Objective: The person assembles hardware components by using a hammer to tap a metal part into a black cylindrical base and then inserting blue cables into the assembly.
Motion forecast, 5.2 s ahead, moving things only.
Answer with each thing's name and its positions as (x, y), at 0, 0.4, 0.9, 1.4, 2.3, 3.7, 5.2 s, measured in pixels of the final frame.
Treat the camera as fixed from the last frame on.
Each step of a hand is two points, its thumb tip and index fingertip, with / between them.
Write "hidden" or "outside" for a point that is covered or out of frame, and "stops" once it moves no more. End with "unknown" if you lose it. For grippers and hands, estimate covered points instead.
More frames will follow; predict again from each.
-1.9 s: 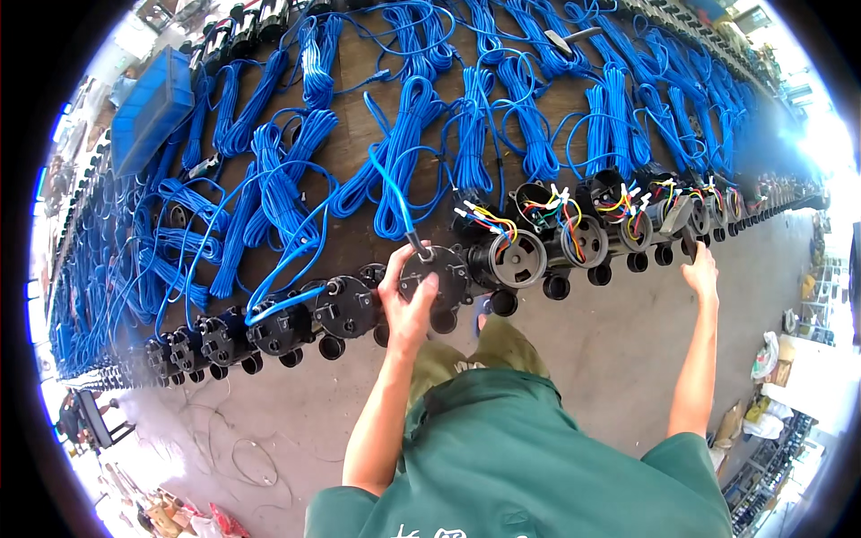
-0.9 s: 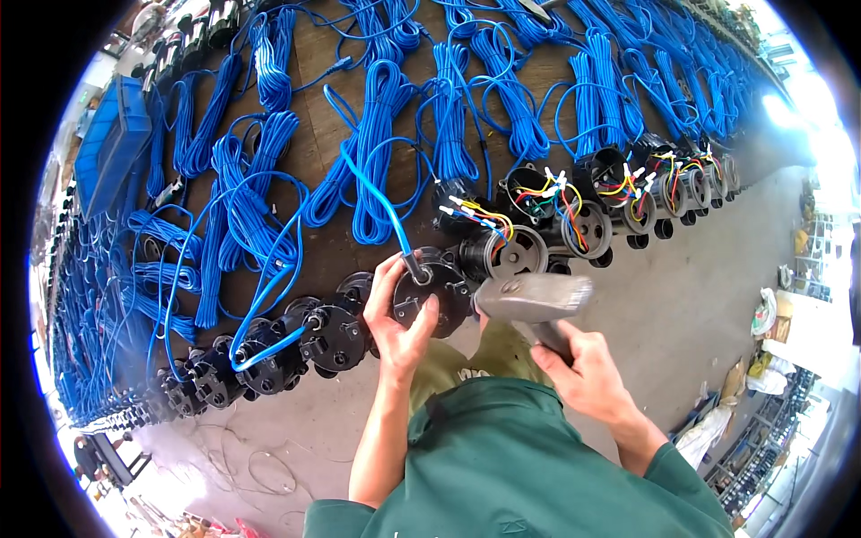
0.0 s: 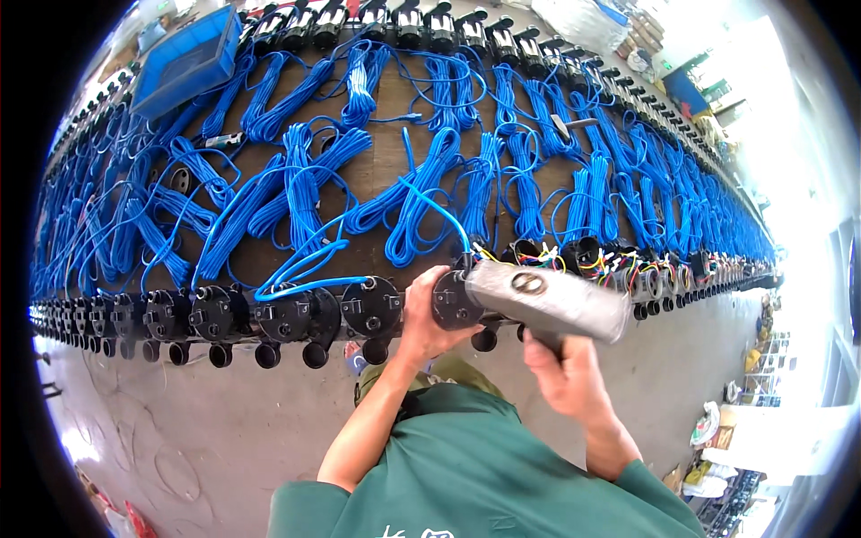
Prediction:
steel hammer with dark handle: (549, 309) (584, 283) (560, 300) (548, 300) (573, 303) (553, 328) (529, 361)
black round pump cap with blue cable: (456, 299) (459, 298) (462, 297) (466, 299) (453, 302) (422, 328) (423, 331)
left hand: (474, 327)/(444, 268) (474, 322)/(447, 269) (473, 323)/(447, 270) (477, 320)/(452, 269) (471, 318)/(437, 274) (435, 351)/(431, 335) (442, 353)/(425, 333)
right hand: (517, 339)/(521, 340) (547, 326)/(547, 342) (512, 331)/(520, 335) (528, 326)/(537, 338) (537, 333)/(537, 323) (548, 348)/(542, 376) (514, 387)/(526, 401)

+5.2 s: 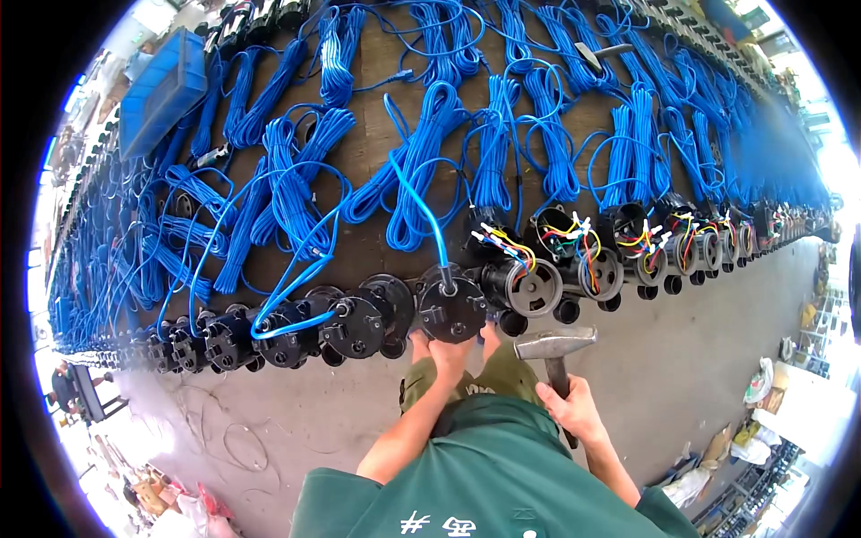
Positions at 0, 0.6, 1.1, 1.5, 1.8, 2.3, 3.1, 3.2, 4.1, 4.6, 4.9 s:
steel hammer with dark handle: (556, 354) (542, 399) (502, 420) (521, 389) (502, 378) (516, 382) (512, 401) (514, 392) (572, 337) (499, 321) (473, 316)
left hand: (472, 331)/(453, 310) (473, 332)/(459, 315) (474, 332)/(462, 313) (474, 340)/(461, 326) (470, 330)/(465, 314) (474, 331)/(462, 313) (480, 346)/(467, 322) (482, 343)/(467, 318) (469, 351)/(445, 325) (483, 321)/(414, 280) (485, 315)/(427, 272)
right hand: (536, 385)/(550, 400) (527, 397)/(540, 390) (504, 393)/(520, 389) (531, 386)/(533, 377) (514, 375)/(516, 368) (519, 380)/(525, 371) (518, 399)/(524, 391) (521, 397)/(525, 389) (560, 363)/(558, 384) (494, 370)/(500, 362) (484, 363)/(493, 372)

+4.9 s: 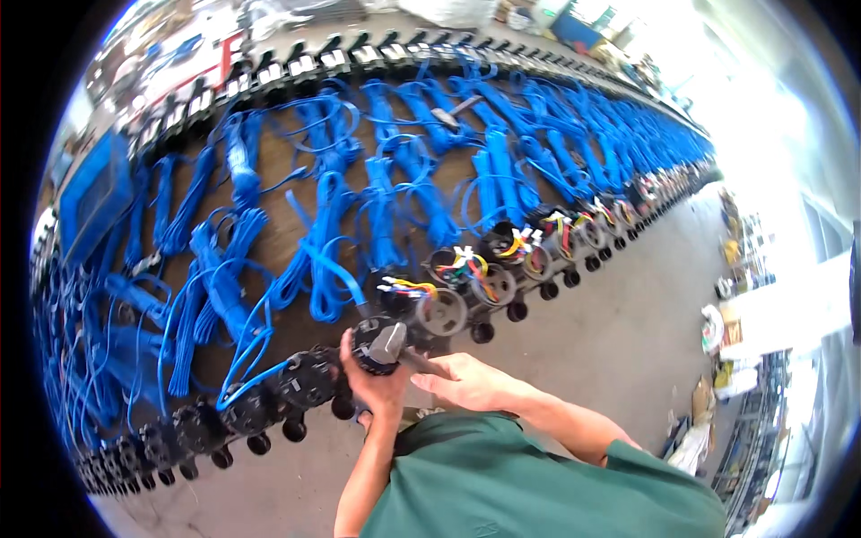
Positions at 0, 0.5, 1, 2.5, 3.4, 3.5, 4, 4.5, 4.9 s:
steel hammer with dark handle: (396, 347) (571, 249) (563, 247) (578, 240) stops
black round pump cap with blue cable: (390, 292) (390, 292) hidden (428, 255) (438, 265) (433, 274) (443, 287) (443, 294) (435, 314)
left hand: (408, 352)/(349, 330) (476, 262)/(462, 250) (412, 237)/(384, 237) (425, 286)/(427, 268) (448, 305)/(433, 295) (441, 310)/(427, 294) (451, 328)/(439, 316) (452, 336)/(448, 324) (440, 330)/(403, 317)
right hand: (417, 379)/(430, 389) (586, 265)/(595, 259) (586, 242)/(587, 224) (446, 212)/(416, 247) (437, 229)/(427, 237) (432, 235)/(426, 244) (437, 244)/(433, 252) (438, 258)/(435, 264) (431, 290)/(425, 292)

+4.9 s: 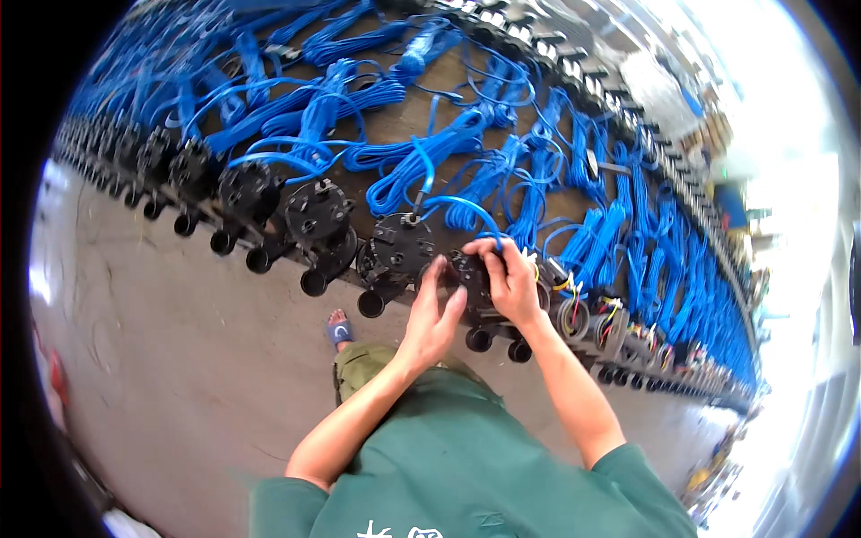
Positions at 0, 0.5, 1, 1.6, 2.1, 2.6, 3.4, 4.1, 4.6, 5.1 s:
steel hammer with dark handle: (616, 336) (616, 336) (614, 347) (500, 375) (508, 360) (554, 307) (537, 284) (561, 297) (543, 329) (537, 349)
black round pump cap with blue cable: (467, 280) (475, 276) (488, 271) (494, 267) (491, 270) (482, 274) (480, 276) (479, 279) (450, 286) (431, 304)
left hand: (461, 292)/(440, 257) (473, 276)/(469, 246) (476, 284)/(475, 253) (478, 282)/(472, 250) (474, 285)/(474, 254) (487, 309)/(474, 243) (486, 306)/(476, 246) (482, 306)/(473, 251) (434, 337)/(421, 304) (426, 334)/(425, 317)
right hand: (487, 251)/(480, 249) (640, 319)/(641, 303) (627, 353)/(635, 343) (508, 377)/(505, 379) (514, 365)/(512, 373) (551, 338)/(542, 345) (541, 313)/(539, 341) (550, 314)/(544, 340) (548, 347)/(534, 371) (532, 349)/(514, 375)

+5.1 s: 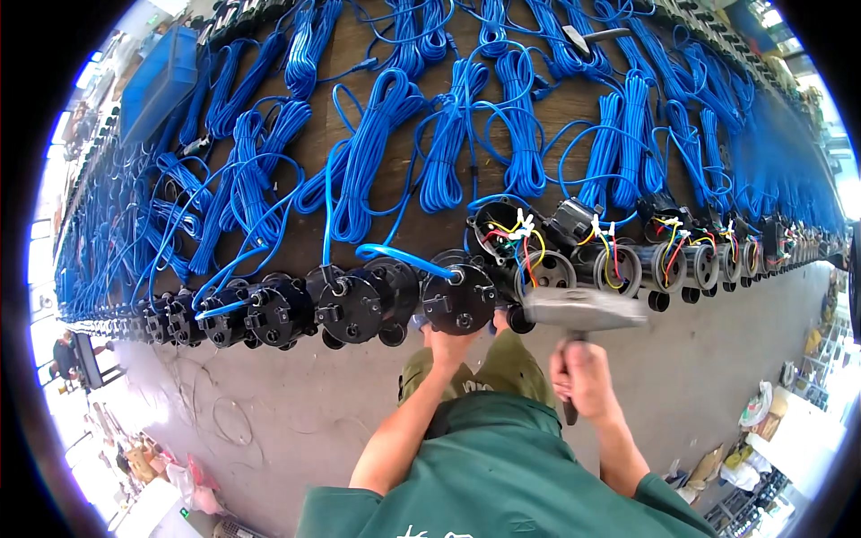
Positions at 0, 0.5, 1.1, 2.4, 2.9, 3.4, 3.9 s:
steel hammer with dark handle: (584, 317) (538, 338) (555, 340) (567, 349) (574, 322) (587, 321) (529, 318)
left hand: (473, 320)/(464, 305) (474, 320)/(466, 304) (474, 323)/(463, 306) (478, 324)/(466, 304) (471, 329)/(461, 319) (447, 353)/(429, 332) (495, 314)/(440, 254)
right hand: (561, 344)/(552, 372) (540, 357)/(545, 387) (544, 368)/(552, 388) (549, 372)/(559, 391) (564, 348)/(557, 370) (569, 350)/(572, 372) (518, 380)/(526, 395)

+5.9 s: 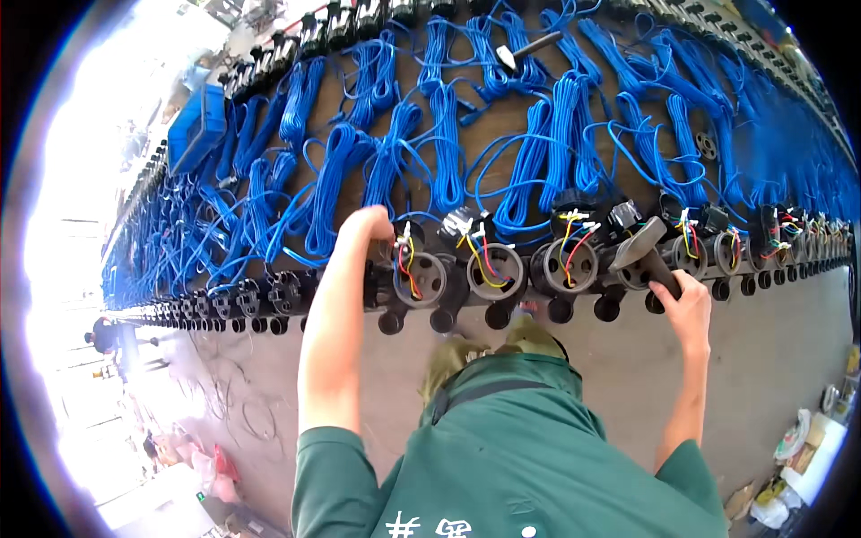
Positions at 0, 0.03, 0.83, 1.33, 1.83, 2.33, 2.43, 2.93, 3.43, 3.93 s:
steel hammer with dark handle: (644, 252) (644, 252) (654, 256) (654, 256) (654, 256) (654, 256) (654, 256) (654, 256) (654, 256) (663, 259)
black round pump cap with blue cable: (391, 242) (391, 242) (444, 230) (458, 229) (461, 242) (465, 238) (461, 238) (444, 266) (433, 267) (429, 283)
left hand: (386, 231)/(382, 231) (385, 236)/(382, 239) (417, 235)/(398, 219) (456, 268)/(435, 262) (447, 273)/(417, 249) (449, 272)/(431, 247) (448, 271)/(428, 247) (440, 303)/(414, 261) (431, 269)/(422, 241) (426, 280)/(420, 250)
right hand: (656, 285)/(670, 286) (656, 286)/(670, 283) (428, 198)/(424, 208) (432, 195)/(433, 207) (441, 205)/(447, 209) (440, 208)/(447, 206) (435, 208)/(443, 205) (420, 245)/(424, 240) (549, 220)/(552, 202) (669, 306)/(680, 319)

